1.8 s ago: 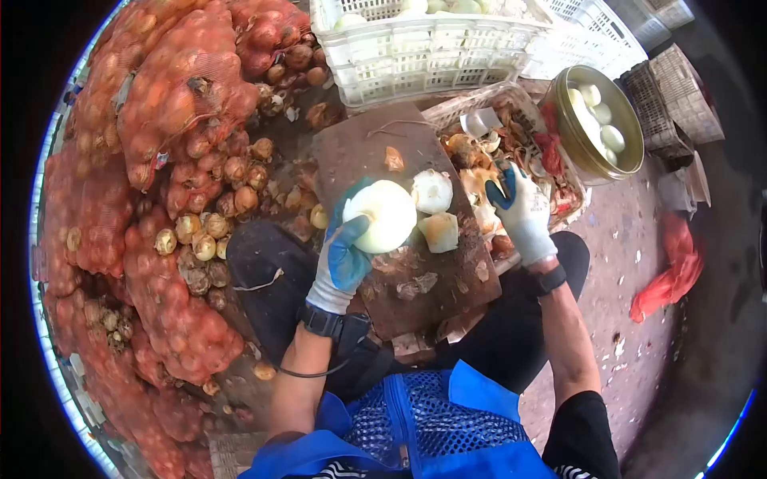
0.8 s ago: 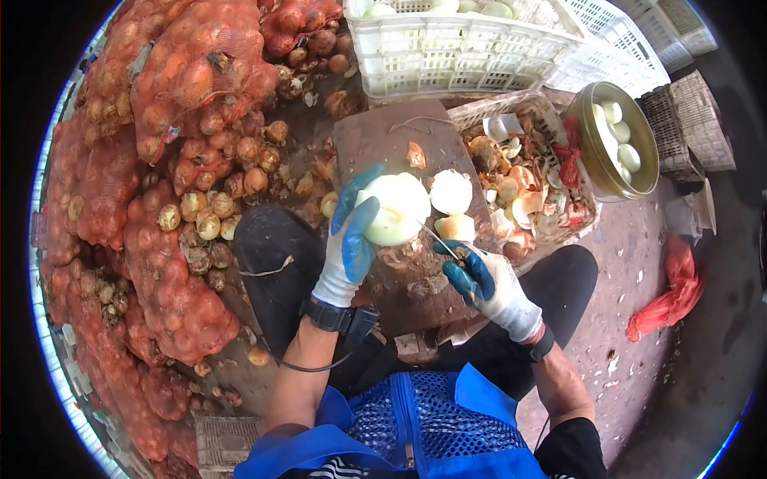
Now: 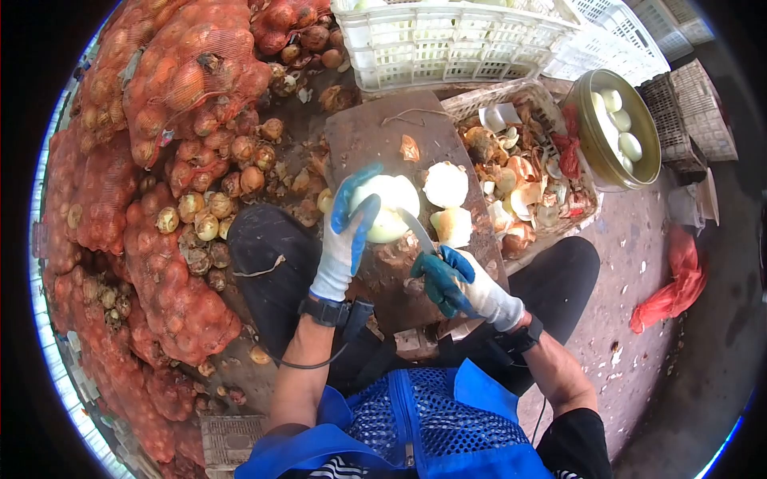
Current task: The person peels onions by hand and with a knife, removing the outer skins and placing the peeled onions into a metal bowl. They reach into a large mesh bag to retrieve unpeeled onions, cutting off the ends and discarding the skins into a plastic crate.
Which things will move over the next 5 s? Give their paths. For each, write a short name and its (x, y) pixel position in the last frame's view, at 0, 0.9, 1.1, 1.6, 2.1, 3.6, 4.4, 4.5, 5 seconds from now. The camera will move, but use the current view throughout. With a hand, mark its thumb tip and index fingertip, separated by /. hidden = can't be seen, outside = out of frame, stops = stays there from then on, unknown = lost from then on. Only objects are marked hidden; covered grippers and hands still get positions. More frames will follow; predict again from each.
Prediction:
curved knife: (428, 245) (402, 248) (403, 247) (406, 238) (373, 267) (419, 248) (452, 218) (456, 214) (475, 197)
large peeled white onion: (386, 208) (382, 205) (385, 204) (395, 191) (390, 187) (388, 197) (395, 199) (396, 202) (399, 205)
left hand: (379, 202)/(374, 173) (378, 197)/(374, 170) (378, 197)/(372, 170) (375, 180)/(376, 159) (363, 187)/(370, 168) (379, 190)/(369, 170) stops
right hand: (429, 259)/(418, 273) (399, 254)/(383, 268) (405, 251)/(385, 265) (398, 250)/(383, 262) (388, 300)/(366, 312) (428, 250)/(409, 269) (400, 216)/(410, 186) (400, 215)/(410, 189) (458, 213)/(455, 209)

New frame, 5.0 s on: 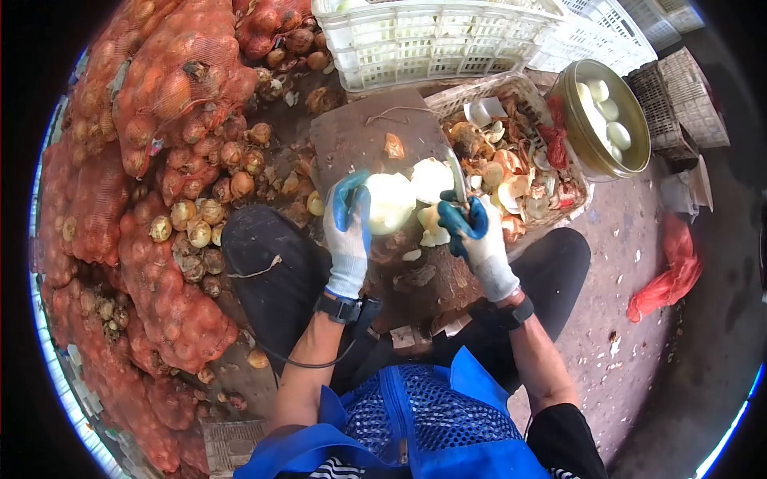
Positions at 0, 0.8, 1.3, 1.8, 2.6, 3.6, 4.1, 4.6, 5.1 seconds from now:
curved knife: (460, 192) (421, 251) (454, 200) (611, 174) (502, 128) (412, 177) (449, 153) (433, 208) (418, 205)
large peeled white onion: (386, 202) (383, 204) (400, 205) (631, 123) hidden hidden hidden hidden hidden
medium onion: hidden hidden hidden hidden (270, 240) (260, 227) (263, 127) (379, 191) (376, 190)
yellowish onion scrap: (433, 224) (433, 224) (433, 224) (433, 224) (456, 114) hidden hidden hidden hidden
left hand: (363, 195)/(359, 180) (372, 193)/(367, 177) (390, 194)/(382, 172) (380, 182)/(362, 122) (252, 266)/(253, 259) (255, 218)/(251, 214) (258, 119)/(262, 95) (396, 205)/(365, 168) (394, 208)/(369, 168)
right hand: (443, 208)/(441, 204) (427, 280)/(417, 282) (433, 219)/(429, 207) (631, 155)/(619, 137) (481, 138)/(477, 124) (401, 200)/(400, 186) (446, 187)/(453, 153) (431, 237)/(433, 205) (416, 229)/(423, 222)

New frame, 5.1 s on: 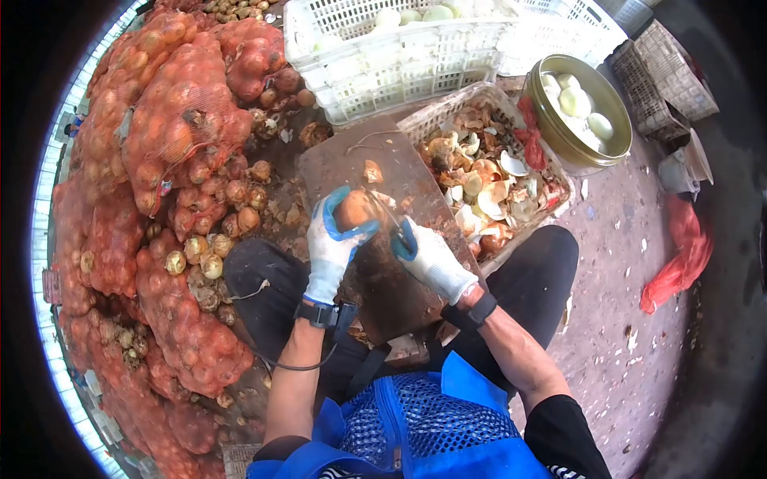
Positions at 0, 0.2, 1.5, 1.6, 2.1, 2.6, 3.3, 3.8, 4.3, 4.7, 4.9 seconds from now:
curved knife: (394, 222) (391, 220) (411, 237) (407, 246) (391, 236) (380, 224) (372, 227) (378, 236) (379, 255) (380, 257) (373, 250)
medium onion: (355, 212) (354, 211) (362, 221) (358, 219) (354, 222) (350, 221) (347, 220) (335, 232) (333, 229) stops
left hand: (373, 226)/(346, 193) (373, 226)/(347, 194) (341, 240)/(347, 210) (346, 238)/(338, 207) (367, 235)/(346, 196) (366, 234)/(344, 196) (357, 232)/(336, 197) (344, 235)/(319, 207) (337, 229)/(318, 211) (330, 226)/(313, 217) (331, 227)/(312, 215)
right hand: (394, 244)/(401, 236) (393, 241)/(399, 235) (414, 252)/(416, 242) (409, 264)/(413, 248) (393, 259)/(399, 246) (385, 247)/(390, 237) (383, 254)/(385, 230) (381, 261)/(381, 261) (373, 282)/(377, 276) (373, 286)/(379, 278) (368, 278)/(376, 267)

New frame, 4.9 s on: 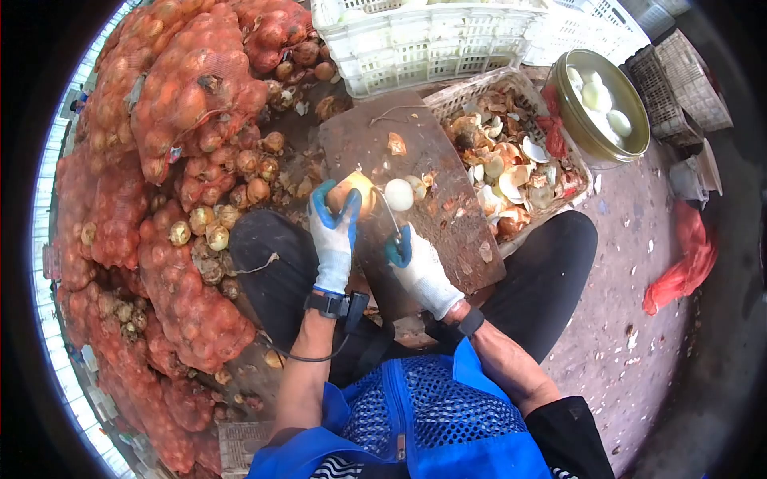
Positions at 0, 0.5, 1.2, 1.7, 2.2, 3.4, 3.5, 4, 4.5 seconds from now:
curved knife: (394, 223) (397, 224) (389, 173) (368, 185) (401, 171) (419, 169) (404, 176) (432, 179) (405, 190)
medium onion: (352, 196) (354, 196) (351, 199) (345, 205) (341, 206) (369, 203) (371, 211) (364, 209) (352, 203)
left hand: (352, 196)/(332, 184) (358, 196)/(336, 187) (359, 201)/(338, 183) (362, 209)/(326, 185) (342, 208)/(328, 185) (339, 198)/(359, 172) (358, 204)/(360, 174) (353, 205)/(349, 173) (335, 200)/(342, 170)
right hand: (388, 251)/(396, 241) (392, 247)/(402, 231) (381, 199)/(392, 181) (367, 210)/(377, 197) (388, 192)/(394, 191) (394, 189)/(399, 186) (386, 202)/(391, 193) (408, 193)/(411, 193) (383, 218)/(398, 198)

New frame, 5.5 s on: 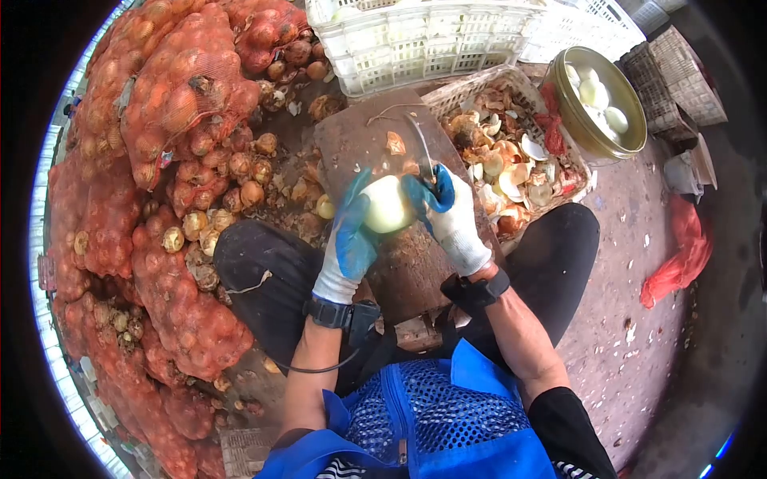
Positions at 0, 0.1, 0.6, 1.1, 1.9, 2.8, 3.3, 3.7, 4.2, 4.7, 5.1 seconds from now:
curved knife: (429, 165) (423, 175) (460, 167) (499, 152) (458, 235) (407, 192) (358, 240) (392, 257) (429, 183) (445, 213) (435, 220)
medium onion: (386, 205) (388, 209) (377, 211) (380, 223) (375, 211) (375, 200) (366, 201) (359, 199) (389, 194) (380, 212) (380, 220)
orange onion skin: hidden hidden (430, 188) (462, 183) (438, 268) (411, 284) stops
left hand: (362, 195)/(372, 171) (372, 198)/(378, 176) (352, 198)/(377, 173) (377, 216)/(367, 172) (344, 197)/(374, 174) (358, 198)/(359, 172) (342, 198)/(365, 177) (323, 190)/(355, 176) (366, 194)/(391, 183) (345, 191)/(389, 176) (344, 191)/(393, 182)
right hand: (407, 180)/(411, 173) (404, 187)/(411, 182) (452, 165)/(437, 172) (495, 163)/(472, 154) (439, 268)/(437, 271) (391, 224)/(404, 197) (370, 258)/(364, 237) (403, 281)/(401, 254) (415, 196)/(415, 197) (444, 232)/(435, 213) (452, 239)/(444, 216)

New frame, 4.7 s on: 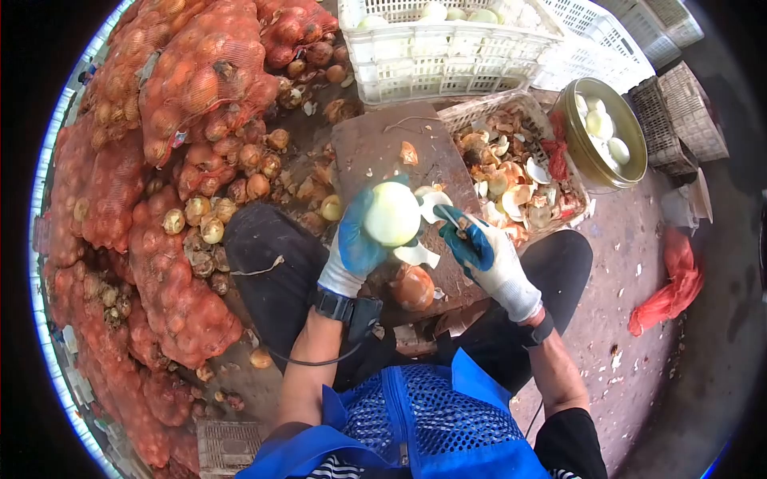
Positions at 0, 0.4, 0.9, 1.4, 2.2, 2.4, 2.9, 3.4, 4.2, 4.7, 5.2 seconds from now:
curved knife: (453, 222) (442, 228) (439, 220) (438, 212) (428, 228) (423, 227) (414, 239) (447, 253) (457, 257) (504, 195) (420, 189)
medium onion: (392, 214) (390, 223) (394, 227) (394, 212) (391, 219) (394, 221) (393, 222) (387, 213) (387, 191) hidden hidden
left hand: (362, 190)/(403, 182) (360, 190)/(406, 188) (367, 193)/(403, 193) (358, 188)/(397, 181) (362, 185)/(404, 191) (367, 190)/(408, 196) (369, 193)/(407, 198) (356, 184)/(394, 192) (361, 170)/(385, 170) (254, 58)/(269, 47) (251, 205)/(250, 206)
right hand: (450, 239)/(443, 221) (456, 248)/(451, 225) (444, 246)/(439, 226) (437, 233)/(442, 230) (436, 241)/(426, 261) (432, 238)/(421, 263) (427, 255)/(414, 281) (450, 275)/(430, 283) (440, 286)/(432, 280) (482, 215)/(482, 197) (412, 212)/(413, 201)

